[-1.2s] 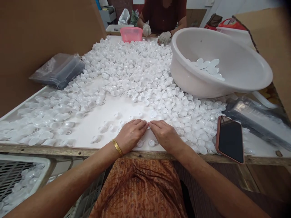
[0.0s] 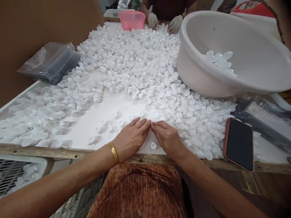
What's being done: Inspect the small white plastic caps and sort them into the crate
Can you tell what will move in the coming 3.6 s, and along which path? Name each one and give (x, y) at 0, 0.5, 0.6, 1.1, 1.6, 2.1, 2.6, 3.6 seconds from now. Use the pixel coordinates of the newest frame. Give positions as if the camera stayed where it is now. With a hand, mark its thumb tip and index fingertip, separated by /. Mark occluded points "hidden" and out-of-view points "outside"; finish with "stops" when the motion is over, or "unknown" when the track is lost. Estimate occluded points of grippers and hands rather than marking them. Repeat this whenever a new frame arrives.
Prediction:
small white plastic cap: hidden hidden (151, 127) (148, 125) (151, 131) (156, 133) (153, 129) (155, 150)
left hand: (145, 136)/(152, 127) (146, 135)/(152, 127) (146, 135)/(152, 128) (143, 125)/(146, 124) (146, 134)/(152, 129) (150, 137)/(157, 133) (152, 136)/(152, 130) (150, 148)/(154, 144)
right hand: (153, 128)/(147, 127) (154, 128)/(148, 129) (154, 127)/(148, 127) (150, 132)/(147, 119) (155, 132)/(150, 125) (160, 134)/(153, 131) (157, 131)/(153, 120) (158, 145)/(157, 148)

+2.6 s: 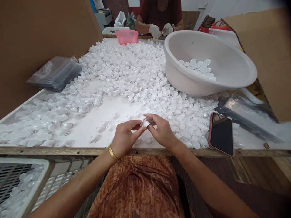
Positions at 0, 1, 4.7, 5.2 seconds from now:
small white plastic cap: (145, 123) (149, 141) hidden (144, 128)
left hand: (145, 128)/(145, 124) (144, 141)/(148, 137) unknown
right hand: (150, 125)/(145, 116) (152, 137)/(151, 141) unknown

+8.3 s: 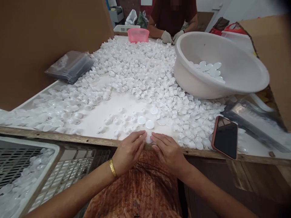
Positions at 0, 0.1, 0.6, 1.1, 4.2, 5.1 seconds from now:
small white plastic cap: (149, 139) (149, 139) (150, 133) (148, 140) (149, 136) (146, 131)
left hand: (142, 143)/(148, 135) (145, 137)/(147, 133) (146, 137)/(148, 137) (141, 144)/(148, 132) (148, 147)/(148, 146) (125, 129)/(130, 125)
right hand: (155, 147)/(150, 138) (158, 142)/(153, 135) (152, 139)/(150, 134) (150, 144)/(145, 135) (150, 146)/(148, 137) (163, 122)/(164, 122)

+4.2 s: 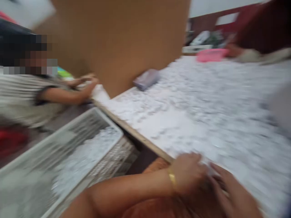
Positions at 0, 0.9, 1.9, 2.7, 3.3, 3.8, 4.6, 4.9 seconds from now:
small white plastic cap: (208, 166) (203, 158) stops
left hand: (211, 180)/(208, 178) (188, 145)/(192, 143) (197, 127)/(200, 128) (202, 126)/(204, 124) (202, 127)/(202, 127) (205, 127)/(203, 127) (203, 129)/(204, 127) (205, 131)/(204, 129)
right hand: (215, 181)/(210, 168) (235, 160)/(236, 161) (210, 131)/(206, 128) (208, 133)/(205, 129) (205, 132)/(202, 127) (206, 134)/(208, 118) (208, 136)/(201, 130) (217, 138)/(210, 129)

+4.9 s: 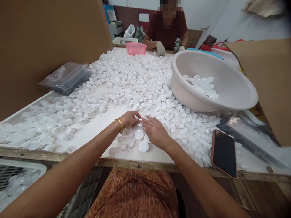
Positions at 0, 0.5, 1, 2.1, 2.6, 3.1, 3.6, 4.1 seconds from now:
left hand: (141, 122)/(140, 120) (152, 122)/(150, 124) (146, 117)/(143, 120) (125, 133)/(126, 133) (125, 139)/(130, 133) (143, 128)/(147, 123) (154, 124)/(152, 125) (133, 117)/(131, 122)
right hand: (147, 125)/(142, 120) (161, 127)/(158, 124) (157, 131)/(155, 126) (129, 140)/(127, 136) (128, 140)/(125, 133) (166, 131)/(162, 125) (160, 134)/(159, 134) (158, 129)/(157, 129)

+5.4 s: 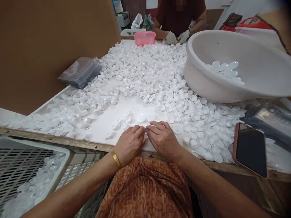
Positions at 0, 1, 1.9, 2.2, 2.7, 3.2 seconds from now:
small white plastic cap: (145, 131) (144, 125) (144, 126) (144, 126) (145, 127) (146, 122)
left hand: (145, 138)/(145, 134) (139, 132)/(143, 125) (144, 127)/(139, 131) (144, 127)/(138, 131) (146, 126)/(140, 129) (144, 133)/(148, 127)
right hand: (150, 135)/(145, 131) (149, 132)/(144, 129) (149, 136)/(143, 132) (150, 137)/(144, 132) (174, 129)/(168, 123) (178, 131)/(179, 133)

